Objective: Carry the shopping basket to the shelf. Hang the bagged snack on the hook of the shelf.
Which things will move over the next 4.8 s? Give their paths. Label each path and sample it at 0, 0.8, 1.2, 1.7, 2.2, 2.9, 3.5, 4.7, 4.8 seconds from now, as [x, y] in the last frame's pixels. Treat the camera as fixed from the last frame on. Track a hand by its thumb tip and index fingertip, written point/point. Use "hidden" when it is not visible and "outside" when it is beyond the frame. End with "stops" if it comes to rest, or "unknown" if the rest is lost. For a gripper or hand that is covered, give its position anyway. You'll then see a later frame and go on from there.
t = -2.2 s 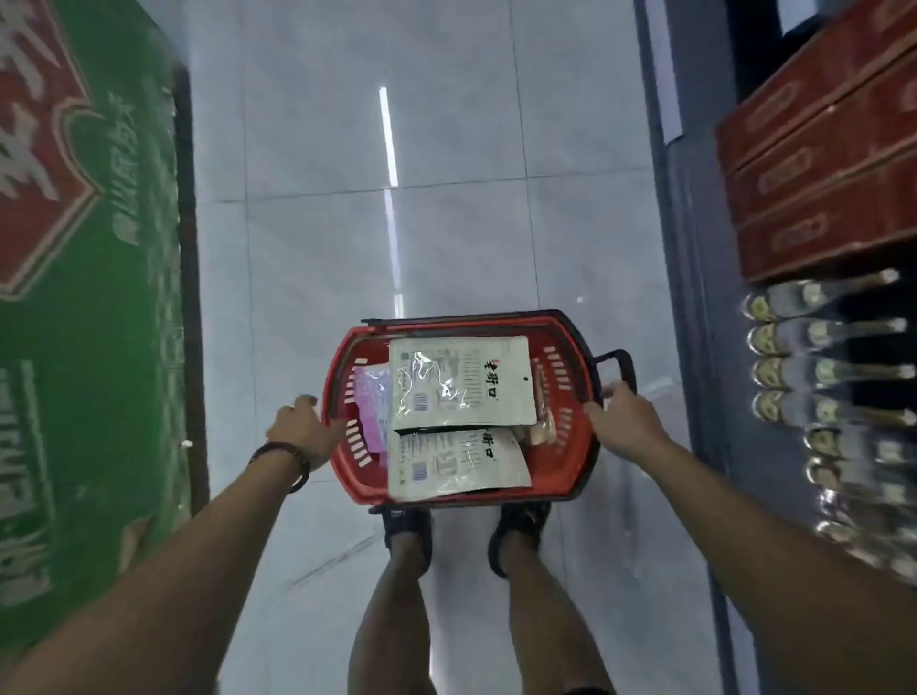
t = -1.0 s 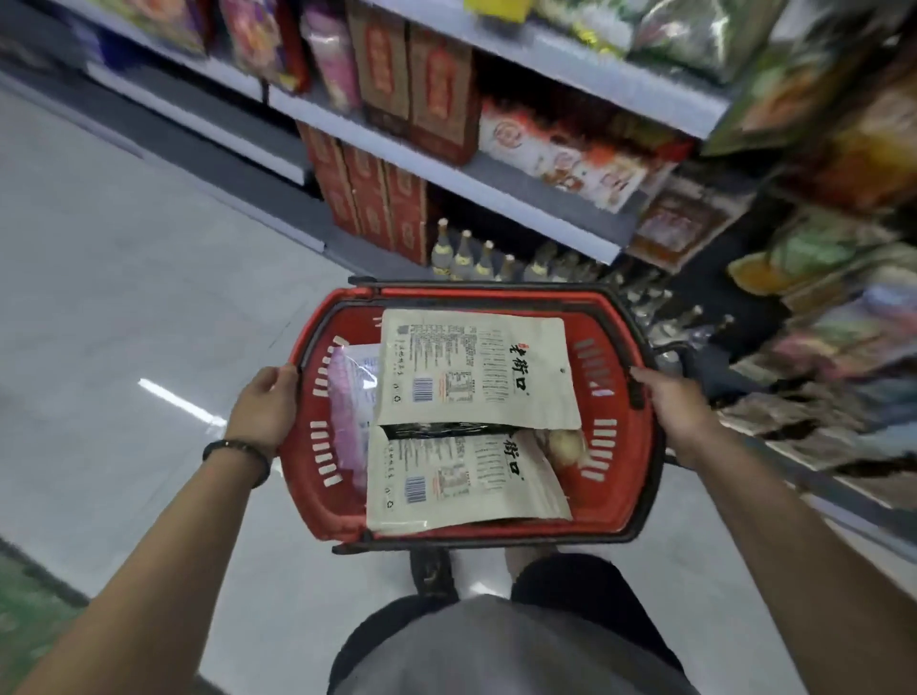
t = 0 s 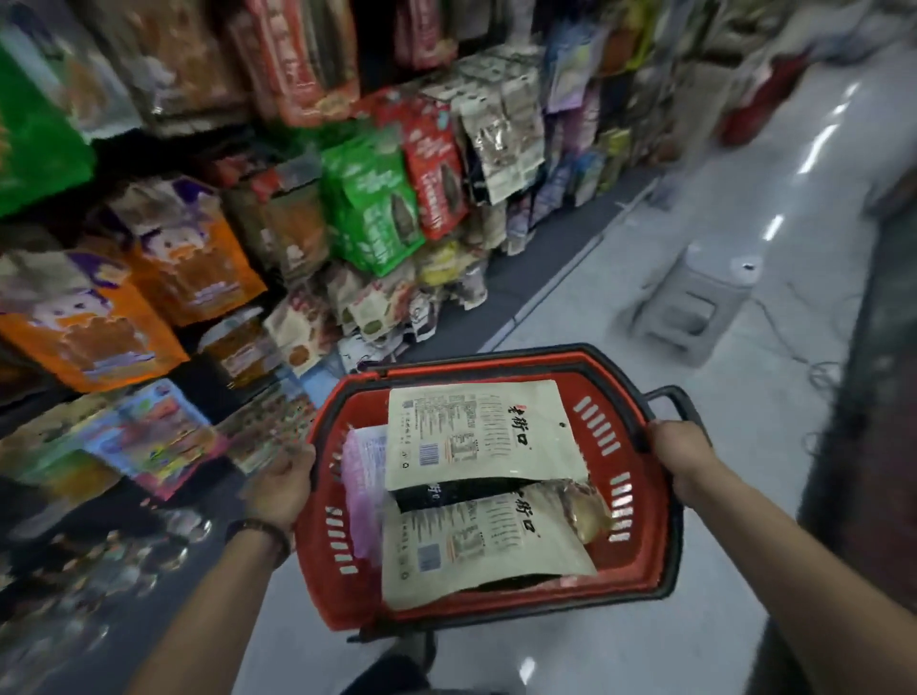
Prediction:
red shopping basket: [487, 492] [657, 319] [681, 252] [688, 202] [677, 172] [639, 164] [645, 186] [604, 257] [609, 251]
white and black snack bag: [483, 434] [676, 255] [702, 192] [702, 148] [682, 122] [636, 121] [640, 147] [607, 232] [613, 225]
white and black snack bag: [481, 546] [647, 327] [679, 255] [689, 203] [692, 169] [659, 159] [672, 176] [621, 259] [625, 251]
left hand: [311, 444]/[320, 458] [566, 235]/[564, 257] [602, 174]/[606, 193] [619, 141]/[619, 160] [618, 126]/[617, 148] [595, 128]/[593, 149] [621, 160]/[627, 169] [597, 243]/[590, 254] [607, 232]/[599, 241]
right hand: [651, 447]/[636, 446] [808, 284]/[797, 288] [807, 212]/[795, 223] [786, 152]/[782, 158] [743, 113]/[739, 119] [679, 107]/[678, 115] [658, 133]/[661, 138] [627, 216]/[628, 221] [630, 210]/[629, 213]

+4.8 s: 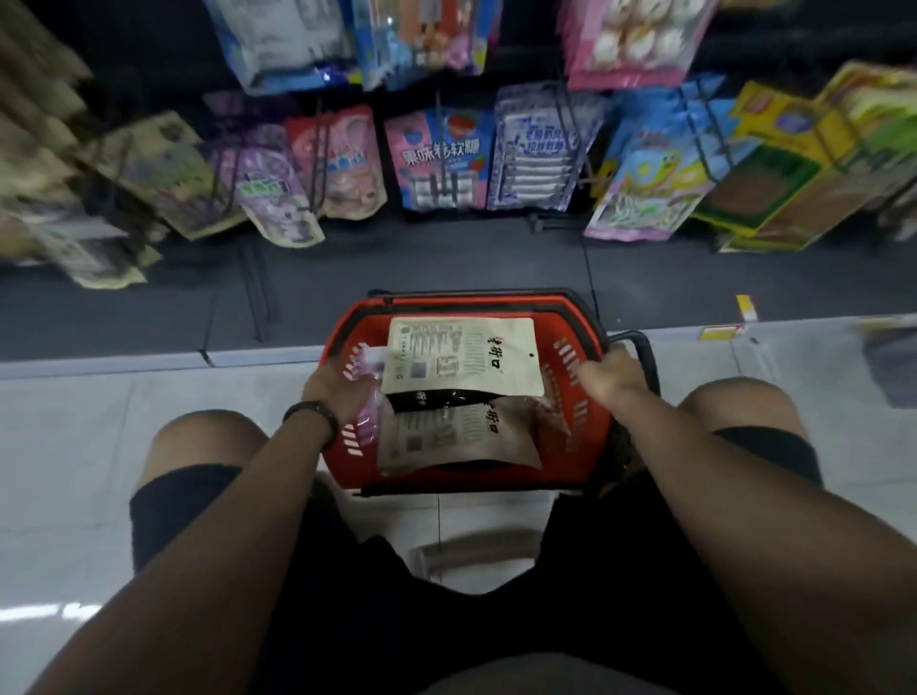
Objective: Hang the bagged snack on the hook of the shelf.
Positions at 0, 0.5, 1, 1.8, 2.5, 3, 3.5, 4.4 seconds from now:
white and black snack bag: [463, 358] [464, 355] [472, 355] [474, 286] [286, 24] outside outside outside
left hand: [375, 366]/[370, 367] [445, 402]/[435, 374] [444, 404]/[441, 377] [445, 308]/[435, 286] unknown
right hand: [570, 359]/[598, 358] [511, 372]/[516, 380] [493, 352]/[507, 363] [541, 244]/[514, 255] outside unknown

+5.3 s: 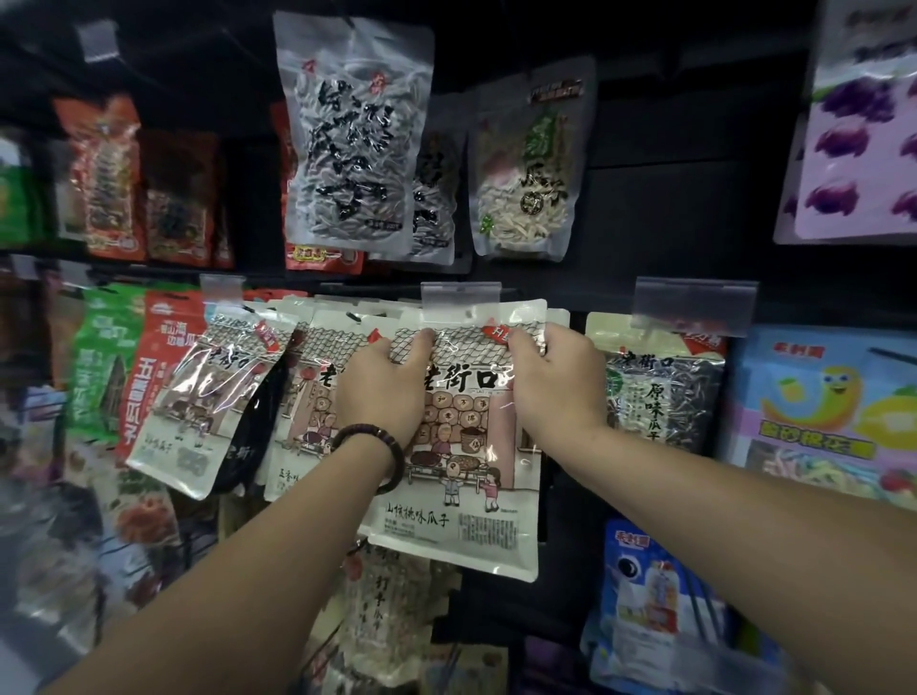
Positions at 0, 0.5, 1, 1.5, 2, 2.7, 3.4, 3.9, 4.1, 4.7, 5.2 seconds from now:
white and black snack bag: [458, 437] [475, 431] [483, 424] [469, 418] stops
left hand: [424, 323]/[386, 337] [454, 359]/[410, 346] [516, 422]/[458, 371] [619, 588]/[581, 528] outside unknown
right hand: [521, 327]/[537, 370] [531, 334]/[539, 370] [530, 334]/[537, 370] [674, 607]/[691, 613] outside outside unknown

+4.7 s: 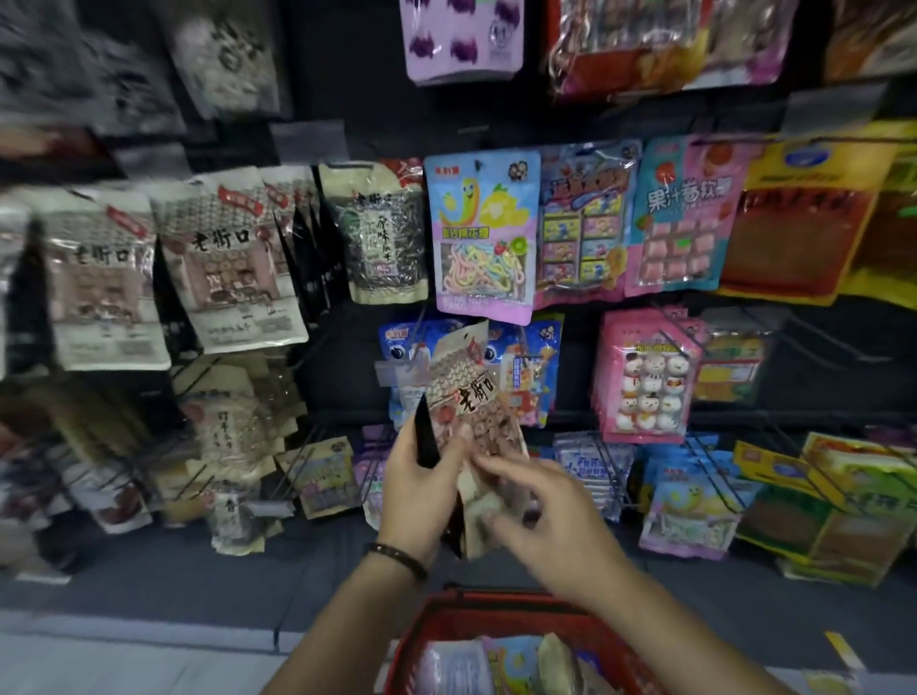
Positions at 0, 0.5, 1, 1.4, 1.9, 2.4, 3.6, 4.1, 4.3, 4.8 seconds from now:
white and black snack bag: [473, 437] [443, 413] [357, 377] [261, 338] [221, 309] [212, 274] [222, 273] [213, 271] stops
left hand: [468, 427]/[453, 406] [385, 362]/[402, 370] [271, 296]/[274, 299] [147, 263]/[174, 285] [119, 226]/[149, 263] [116, 197]/[119, 218] [181, 268]/[157, 253] [485, 543]/[484, 552] [524, 648]/[517, 654] outside
right hand: [482, 511]/[471, 454] [477, 358]/[466, 364] [404, 293]/[390, 327] [270, 224]/[286, 275] [216, 196]/[236, 230] [213, 164]/[227, 203] [299, 287]/[328, 304] [518, 545]/[532, 563] [566, 663]/[581, 693] [600, 682]/outside

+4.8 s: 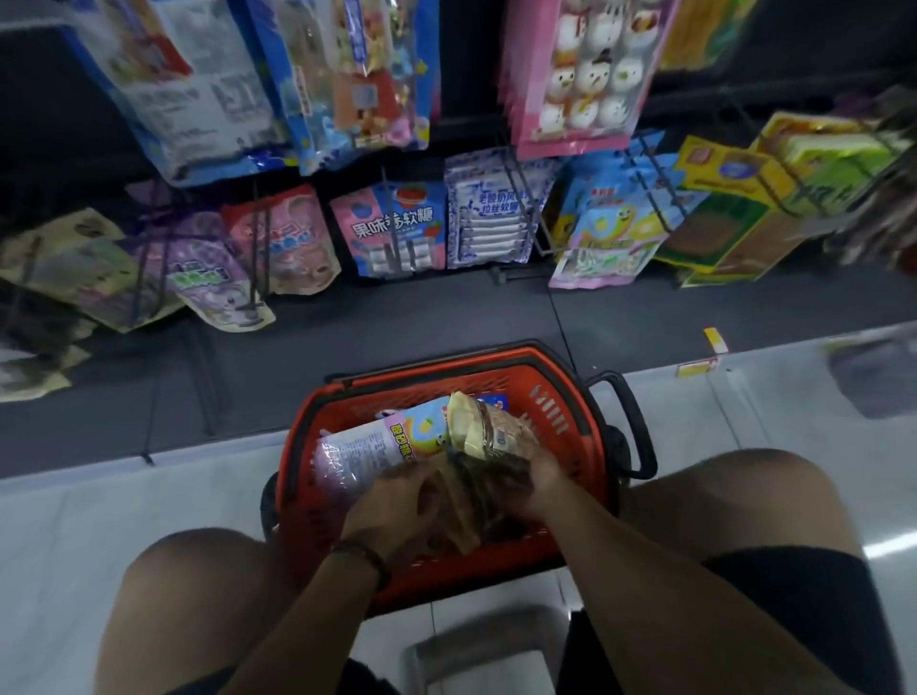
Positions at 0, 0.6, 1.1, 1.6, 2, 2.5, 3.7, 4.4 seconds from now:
clear and cream sunflower seed bag: [491, 433] [489, 430] [456, 491] [450, 400] [301, 340] [187, 294] hidden outside
left hand: [449, 496]/[442, 477] [410, 479]/[410, 476] [450, 478]/[402, 436] [385, 378]/[375, 370] [279, 296]/[288, 271] outside unknown
right hand: [510, 434]/[489, 457] [488, 418]/[488, 433] [478, 470]/[492, 415] [503, 361]/[391, 417] [444, 308]/[459, 216] outside/[302, 137] unknown

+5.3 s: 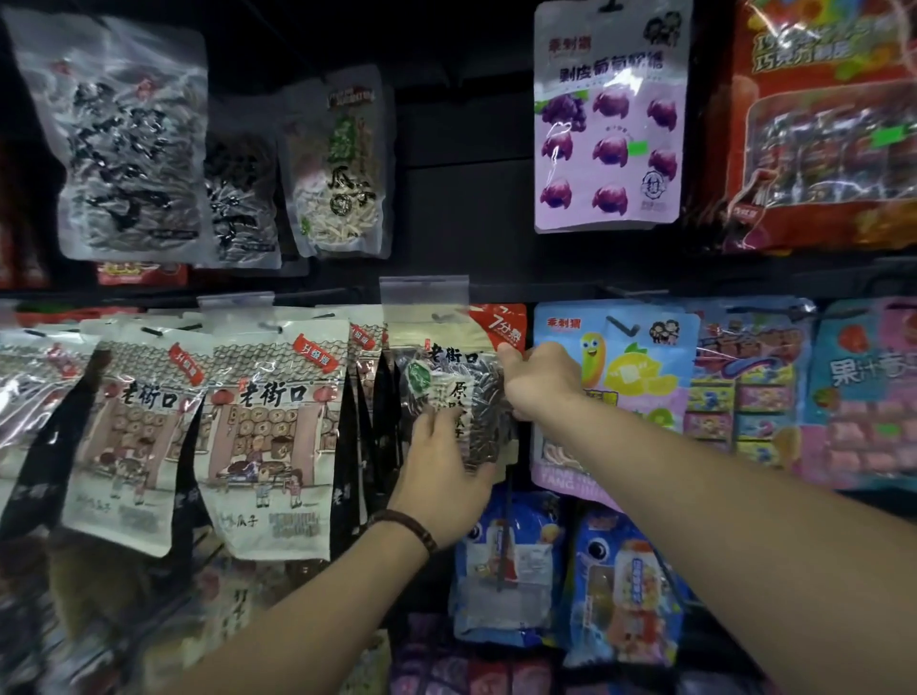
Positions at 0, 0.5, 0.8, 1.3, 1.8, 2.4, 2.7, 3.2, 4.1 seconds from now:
clear and cream sunflower seed bag: [451, 394] [444, 431] stops
left hand: [492, 459]/[457, 402] [522, 648]/[512, 588] outside outside outside outside outside outside outside
right hand: [500, 337]/[511, 377] outside outside outside outside outside outside outside outside

